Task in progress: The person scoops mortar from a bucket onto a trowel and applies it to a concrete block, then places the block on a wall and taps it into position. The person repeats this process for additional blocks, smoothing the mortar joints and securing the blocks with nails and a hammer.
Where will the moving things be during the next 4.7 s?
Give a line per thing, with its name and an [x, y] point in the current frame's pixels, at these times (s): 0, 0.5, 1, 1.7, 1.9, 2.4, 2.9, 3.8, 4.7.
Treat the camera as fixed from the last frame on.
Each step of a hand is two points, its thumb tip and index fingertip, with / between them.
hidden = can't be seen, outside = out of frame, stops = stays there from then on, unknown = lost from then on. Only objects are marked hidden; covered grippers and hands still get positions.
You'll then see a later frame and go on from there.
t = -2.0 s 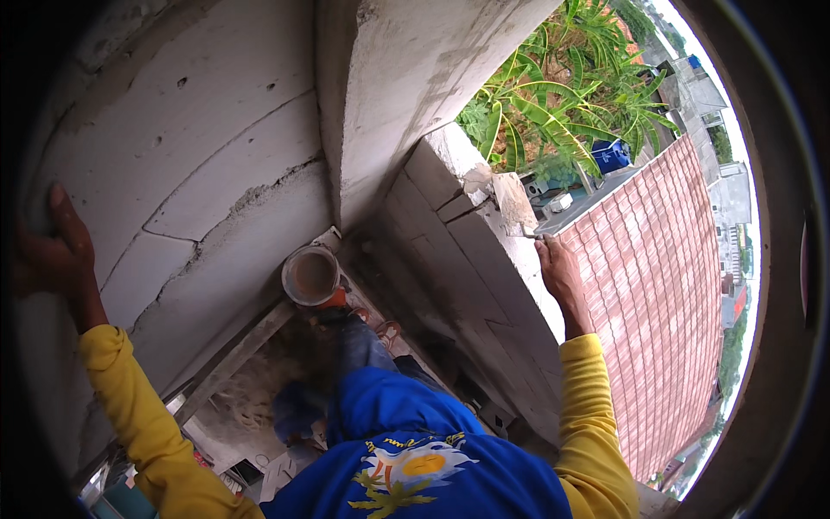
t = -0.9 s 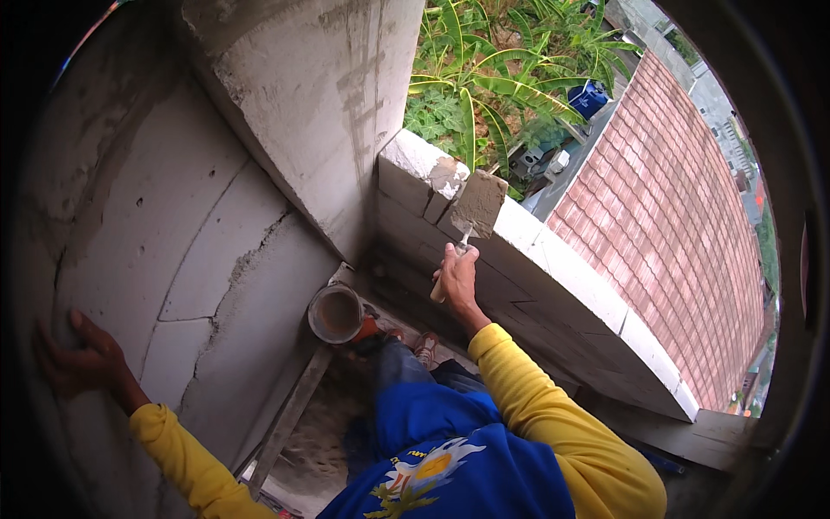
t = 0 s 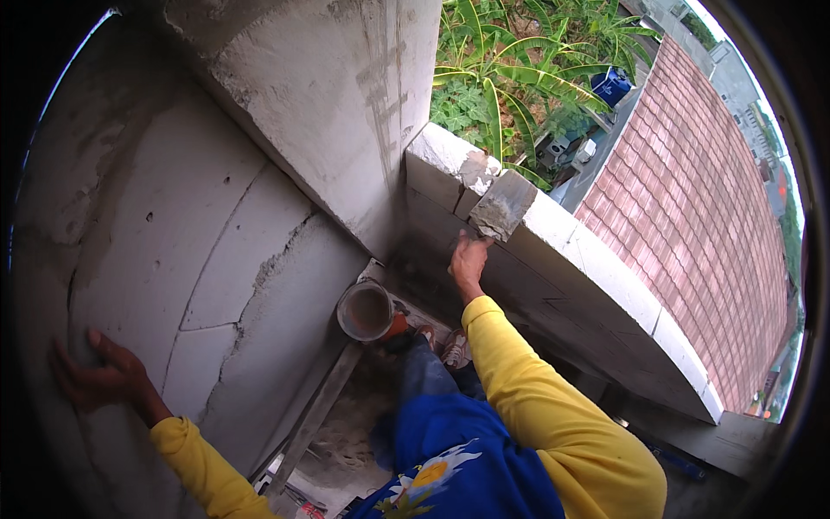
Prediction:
steel masonry trowel: [495, 218] [522, 279] [494, 228] [511, 224] [524, 211] [519, 204] [510, 231] [525, 199] [467, 263]
right hand: [461, 231]/[481, 235] [496, 305]/[498, 311] [472, 251]/[470, 261] [539, 251]/[545, 236] [550, 243]/[558, 230] [549, 228]/[555, 220] [545, 254]/[547, 239] [555, 226]/[558, 211] [487, 304]/[496, 286]

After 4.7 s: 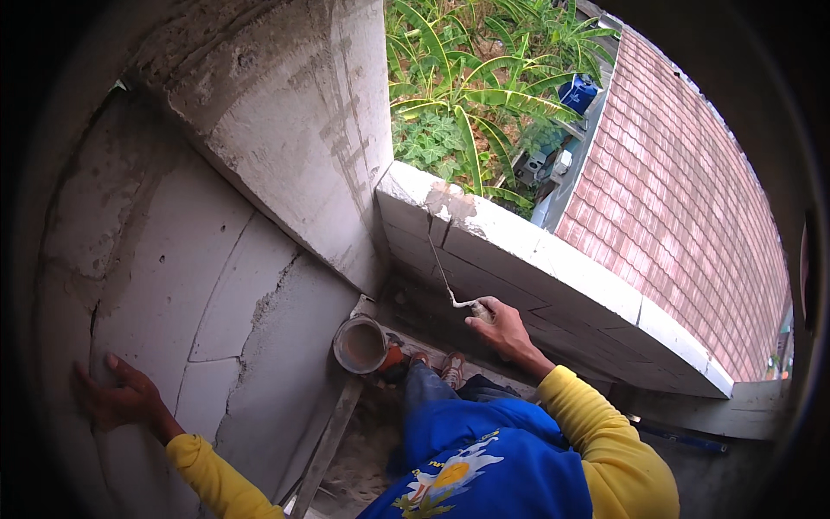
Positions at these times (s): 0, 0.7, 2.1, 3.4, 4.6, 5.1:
steel masonry trowel: [447, 285] [477, 265] [573, 262] [532, 407] [533, 424] hidden
left hand: [101, 352]/[74, 360] [107, 350]/[76, 353] [96, 349]/[71, 357] [305, 364]/[280, 347] [454, 421]/[426, 408] [448, 430]/[421, 419]
right hand: [470, 321]/[477, 305] [483, 306]/[491, 298] [591, 286]/[598, 277] [533, 425]/[539, 420] [540, 413]/[542, 414] [466, 368]/[468, 367]

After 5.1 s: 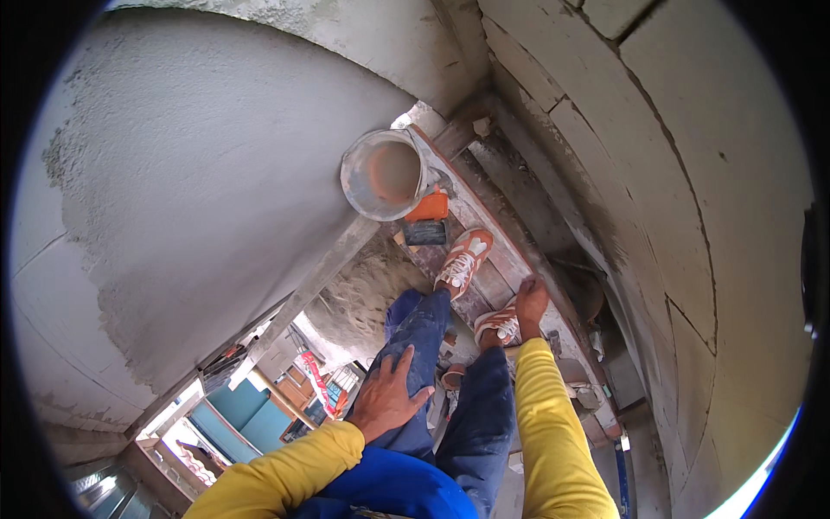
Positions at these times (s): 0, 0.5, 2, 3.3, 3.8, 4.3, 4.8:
claw hammer: [441, 186] [447, 178] [516, 397] [401, 468] [444, 494] [474, 510] outside
left hand: [430, 392]/[406, 347] [412, 390]/[387, 348] [457, 369]/[452, 348] [576, 361]/[578, 334] [599, 449]/[605, 429] outside outside/[698, 518]
right hand: [525, 279]/[529, 279] [453, 188]/[466, 175] [475, 361]/[460, 339] [383, 447]/[371, 453] [380, 461]/[370, 460] [457, 504]/[448, 503] [485, 504]/[477, 503]

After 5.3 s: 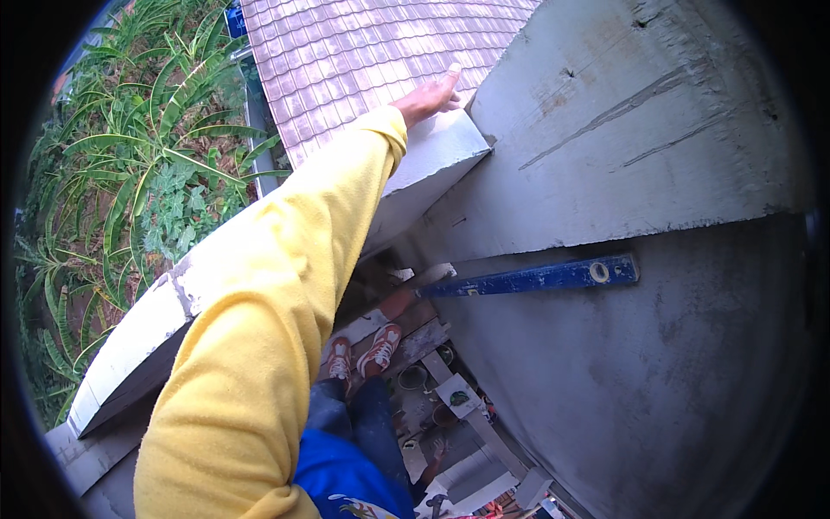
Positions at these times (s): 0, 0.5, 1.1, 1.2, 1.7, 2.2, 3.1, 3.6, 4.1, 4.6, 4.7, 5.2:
claw hammer: [436, 507] hidden hidden hidden hidden [507, 441] [498, 426] [499, 427] [506, 411] [535, 357] [558, 324] [503, 193]
steel nail: [490, 151] [490, 151] [487, 150] [490, 149] [529, 131] [573, 80] [539, 100] [553, 92] [535, 88] [540, 90] [534, 89] [531, 92]
thin white string line: hidden hidden hidden hidden [411, 200] [428, 183] [417, 189] [431, 180] [439, 177] hidden hidden hidden
left hand: [461, 68]/[456, 99] [484, 152]/[471, 146] [467, 152]/[462, 158] [467, 148]/[461, 154] [513, 140]/[506, 135] [563, 95]/[557, 90] [533, 107]/[536, 106] [555, 95]/[554, 92] [542, 90]/[539, 86] [544, 92]/[543, 85] [538, 89]/[538, 83] [536, 95]/[538, 86]
right hand: [423, 485]/[425, 490] [474, 475]/[479, 480] [479, 464]/[484, 471] [476, 465]/[480, 473] [479, 460]/[484, 466] [494, 454]/[499, 461] [487, 441]/[495, 449] [490, 443]/[498, 447] [495, 431]/[504, 429] [525, 398]/[529, 381] [541, 374]/[552, 343] [520, 273]/[546, 202]

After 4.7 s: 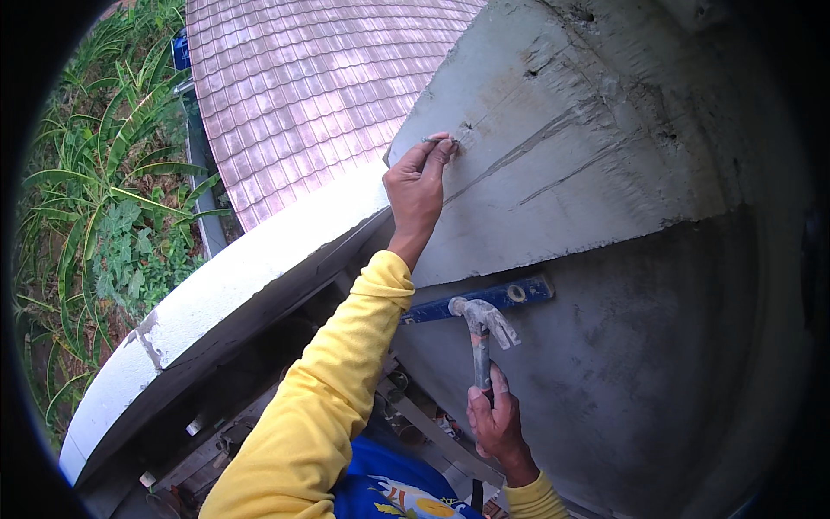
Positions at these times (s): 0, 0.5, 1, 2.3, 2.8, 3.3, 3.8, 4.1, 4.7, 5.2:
claw hammer: [481, 345] [406, 252] [375, 224] [429, 187] [412, 188] [283, 280] [407, 326] [442, 377] [454, 385] [441, 390]
thin white string line: hidden hidden hidden hidden hidden hidden hidden hidden [429, 158] [410, 151]
left hand: [444, 143]/[446, 135] [442, 149]/[445, 138] [444, 149]/[445, 139] [455, 148]/[451, 140] [453, 146]/[454, 140] [451, 146]/[451, 137] [449, 156]/[442, 140] [450, 145]/[445, 133] [422, 166]/[410, 156] [397, 156]/[387, 165]
right hand: [471, 390]/[478, 362] [427, 313]/[442, 255] [420, 288]/[428, 231] [435, 268]/[436, 212] [435, 260]/[429, 200] [411, 274]/[407, 210] [429, 371]/[440, 329] [439, 410]/[454, 381] [451, 415]/[465, 390] [438, 419]/[448, 395]

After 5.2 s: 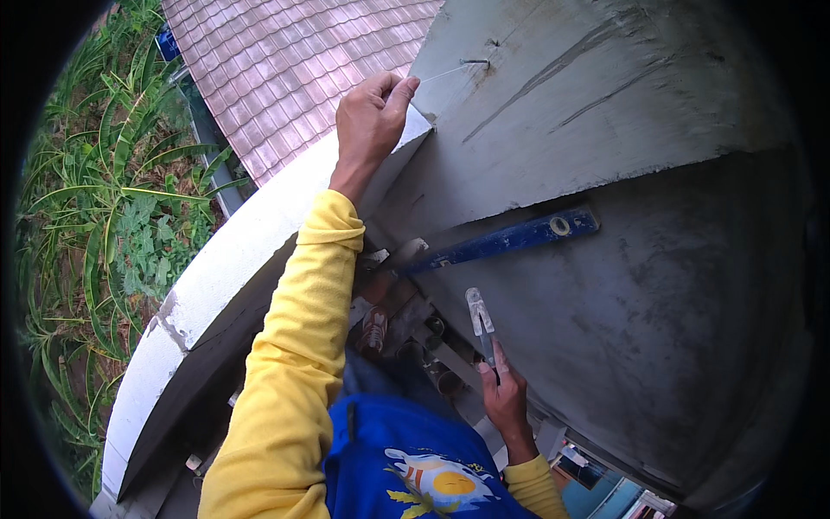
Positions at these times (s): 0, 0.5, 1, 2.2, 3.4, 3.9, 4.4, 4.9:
claw hammer: [485, 335] [490, 343] [497, 329] [206, 421] [167, 481] [159, 490] [157, 490] [149, 496]
thin white string line: [432, 77] [437, 90] [397, 190] [222, 509] outside outside outside outside
left hand: [418, 82]/[407, 95] [419, 99]/[415, 114] [396, 213]/[386, 200] [223, 509]/[216, 510] outside outside outside outside
right hand: [483, 367]/[493, 340] [489, 374]/[499, 346] [481, 361]/[495, 340] [237, 433]/[227, 431] [186, 497]/[181, 490] [174, 504]/[169, 499] [172, 506]/[166, 499] [164, 510]/[160, 506]

